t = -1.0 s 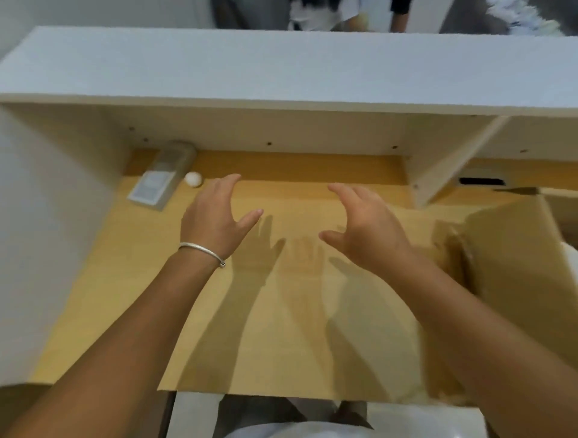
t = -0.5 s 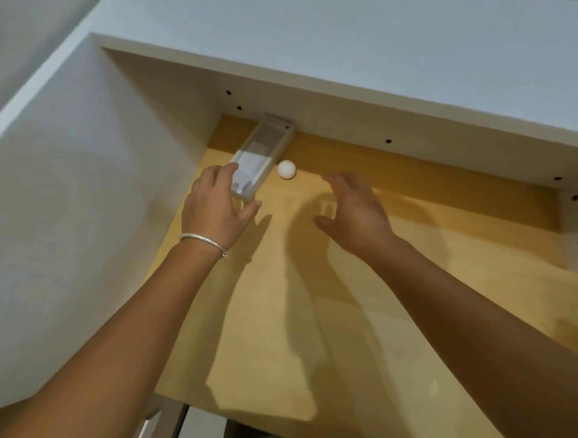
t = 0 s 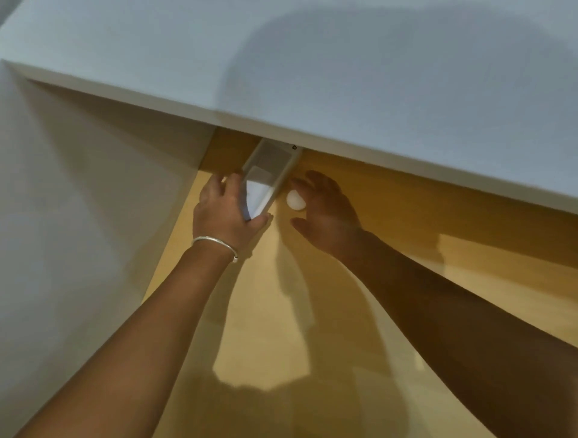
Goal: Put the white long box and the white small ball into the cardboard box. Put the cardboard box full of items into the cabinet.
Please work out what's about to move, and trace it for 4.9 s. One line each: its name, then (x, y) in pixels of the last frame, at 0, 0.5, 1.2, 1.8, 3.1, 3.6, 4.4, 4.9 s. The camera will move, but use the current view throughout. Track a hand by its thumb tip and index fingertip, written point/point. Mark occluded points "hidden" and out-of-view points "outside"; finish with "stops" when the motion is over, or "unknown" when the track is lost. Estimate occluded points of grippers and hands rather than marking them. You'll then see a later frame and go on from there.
long white box with grey picture: (266, 176) (277, 197) outside outside hidden hidden outside outside
small white ball: (296, 200) (325, 234) outside outside hidden hidden outside outside
left hand: (270, 214)/(239, 178) (276, 244)/(251, 199) outside outside outside unknown
right hand: (292, 216)/(290, 176) (337, 243)/(314, 221) outside unknown

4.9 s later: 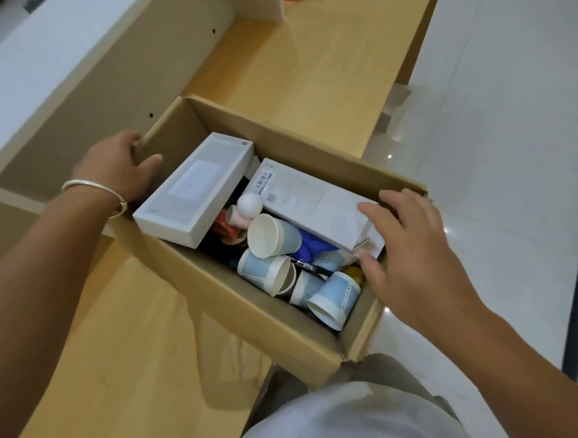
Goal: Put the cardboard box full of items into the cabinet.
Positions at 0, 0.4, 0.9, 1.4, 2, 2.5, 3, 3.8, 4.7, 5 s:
long white box with grey picture: (195, 188) (195, 203) (188, 244) (227, 253) (329, 185) (484, 133) outside (539, 28) (417, 150) (400, 159)
small white ball: (250, 204) (252, 203) (235, 215) (254, 206) (326, 150) (472, 98) (565, 24) (524, 22) (414, 142) (398, 151)
open brown cardboard box: (271, 239) (279, 239) (271, 224) (267, 230) (323, 177) (440, 133) (537, 59) (519, 38) (417, 147) (400, 156)
left hand: (161, 156)/(143, 143) (135, 194)/(126, 202) (114, 281)/(104, 290) (172, 331)/(163, 341) (304, 276)/(315, 286) (482, 208)/(484, 220) (570, 102)/(577, 106) (523, 75)/(522, 78) (409, 175)/(407, 178) (391, 181)/(392, 182)
right hand: (365, 252)/(363, 207) (398, 208)/(351, 182) (336, 138)/(301, 140) (305, 102)/(259, 85) (359, 53)/(309, 41) (483, 11)/outside outside outside (428, 112)/(415, 102) (410, 124)/(402, 117)

